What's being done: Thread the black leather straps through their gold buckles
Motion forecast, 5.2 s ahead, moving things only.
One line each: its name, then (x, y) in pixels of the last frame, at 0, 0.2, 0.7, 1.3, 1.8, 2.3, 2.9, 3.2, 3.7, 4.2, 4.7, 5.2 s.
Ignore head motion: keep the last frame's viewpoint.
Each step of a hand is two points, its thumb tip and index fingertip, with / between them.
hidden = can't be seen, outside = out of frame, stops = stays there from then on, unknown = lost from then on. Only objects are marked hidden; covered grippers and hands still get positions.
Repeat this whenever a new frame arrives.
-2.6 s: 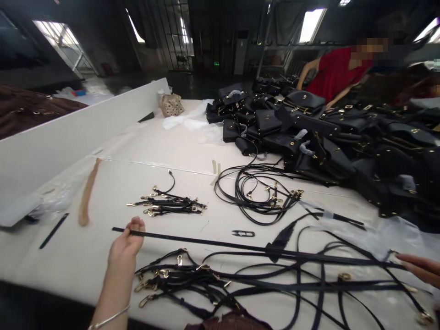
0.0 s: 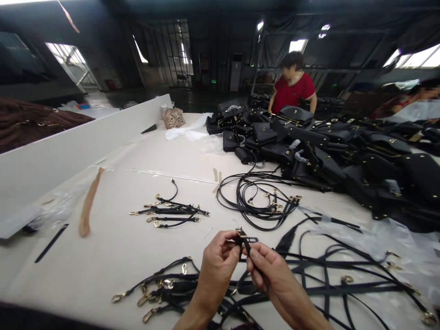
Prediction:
long black leather strap: (258, 268) (253, 262) (256, 246) (262, 235) (265, 235) (263, 236) (262, 240) (263, 239) (240, 280) (233, 258) (258, 274) (264, 257)
short black strap with gold buckle: (237, 275) (237, 268) (247, 259) (244, 251) (245, 255) (244, 258) (245, 257) (246, 256) (249, 257) (254, 265) (253, 261) (241, 263)
left hand: (239, 246)/(240, 237) (238, 252)/(241, 244) (250, 262)/(248, 243) (251, 251)/(251, 249) (250, 249)/(250, 254) (250, 253)/(249, 260) (250, 252)/(251, 250) (249, 252)/(247, 243) (254, 251)/(249, 240) (257, 255)/(254, 246) (251, 258)/(251, 257) (244, 253)/(245, 258)
right hand: (251, 248)/(246, 257) (251, 244)/(247, 252) (252, 232)/(242, 237) (263, 228)/(259, 232) (268, 230)/(265, 234) (264, 241)/(258, 239) (259, 245)/(260, 249) (259, 243)/(261, 250) (255, 255)/(253, 253) (253, 250)/(248, 243) (256, 245)/(260, 253) (277, 226)/(277, 237)

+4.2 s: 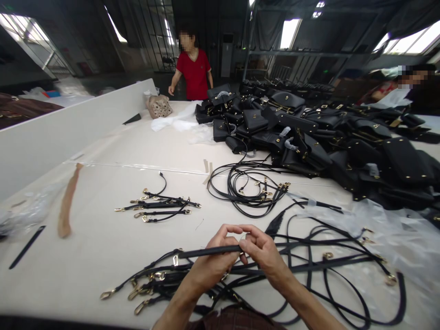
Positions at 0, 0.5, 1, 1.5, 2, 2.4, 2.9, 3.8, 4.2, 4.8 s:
long black leather strap: (220, 250) (245, 263) (251, 245) (230, 251) (235, 255) (244, 239) (242, 243) (239, 248) (248, 242) (253, 246)
short black strap with gold buckle: (241, 255) (240, 251) (229, 253) (223, 257) (227, 256) (226, 241) (226, 246) (227, 249) (235, 242) (241, 248)
left hand: (244, 246)/(242, 236) (238, 248)/(238, 247) (231, 244)/(233, 247) (235, 236)/(229, 241) (239, 236)/(235, 237) (236, 247)/(234, 238) (239, 252)/(236, 244) (241, 255)/(238, 248) (233, 243)/(225, 238) (240, 244)/(229, 260)
right hand: (240, 240)/(236, 234) (243, 235)/(247, 243) (265, 215)/(265, 225) (236, 244)/(228, 236) (235, 254)/(227, 251) (249, 237)/(258, 248) (245, 242)/(254, 251) (243, 250)/(248, 253) (237, 250)/(233, 240) (237, 260)/(238, 252)

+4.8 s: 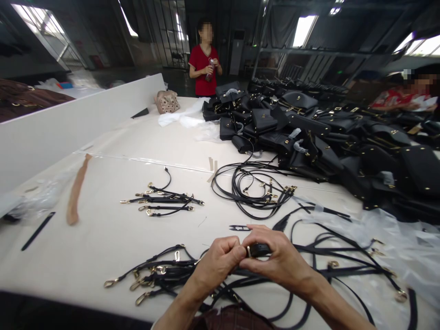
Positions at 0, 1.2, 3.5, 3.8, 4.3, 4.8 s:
long black leather strap: (258, 249) (245, 252) (289, 288) (288, 294) (278, 308) (267, 297)
short black strap with gold buckle: (246, 250) (228, 254) (274, 281) (273, 292) (268, 308) (260, 296)
left hand: (246, 246)/(233, 261) (225, 253)/(228, 266) (286, 295)/(289, 292) (283, 303)/(290, 294) (290, 329)/(293, 304) (273, 324)/(263, 296)
right hand: (242, 262)/(243, 254) (262, 257)/(255, 254) (295, 291)/(297, 307) (298, 299)/(304, 311) unknown

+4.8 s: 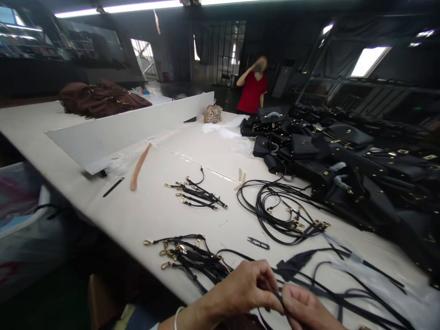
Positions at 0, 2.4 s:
right hand: (280, 290)/(286, 310) (288, 231)/(281, 225)

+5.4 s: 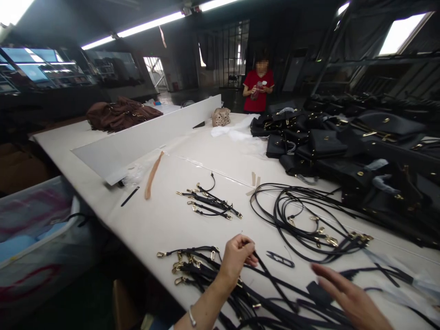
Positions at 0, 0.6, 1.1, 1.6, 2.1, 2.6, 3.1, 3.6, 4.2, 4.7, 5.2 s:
long black leather strap: (275, 282) (271, 275) (299, 295) outside outside outside outside outside outside outside outside
short black strap with gold buckle: (211, 215) (210, 216) (226, 227) (251, 247) (295, 313) (310, 319) (302, 311) (303, 311) (307, 314) (303, 309) (301, 309)
left hand: (255, 243)/(252, 246) (232, 220)/(233, 219) unknown
right hand: (301, 272)/(295, 262) (268, 271)/(268, 284) unknown

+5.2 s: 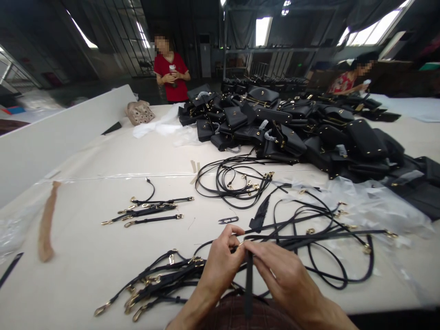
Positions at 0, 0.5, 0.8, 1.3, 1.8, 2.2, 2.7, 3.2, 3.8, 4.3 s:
long black leather strap: (249, 270) (223, 235) (225, 231) (246, 244) (247, 249) (241, 246) (242, 247) (240, 252) (236, 252) (233, 252)
short black strap with gold buckle: (242, 249) (243, 250) (232, 243) (229, 245) (230, 251) (225, 250) (227, 250) (229, 255) (224, 254) (221, 253)
left hand: (246, 244)/(244, 236) (246, 244)/(239, 241) (246, 249)/(244, 241) (242, 251)/(241, 243) (248, 257)/(243, 249) (239, 259)/(235, 243) (238, 257)/(234, 250) (242, 261)/(236, 252) unknown
right hand: (258, 256)/(246, 245) (249, 233)/(242, 239) (254, 228)/(243, 227) (246, 248)/(254, 259) (249, 240)/(265, 251) (243, 238)/(261, 248) (243, 247)/(252, 256) (241, 251)/(245, 258) unknown

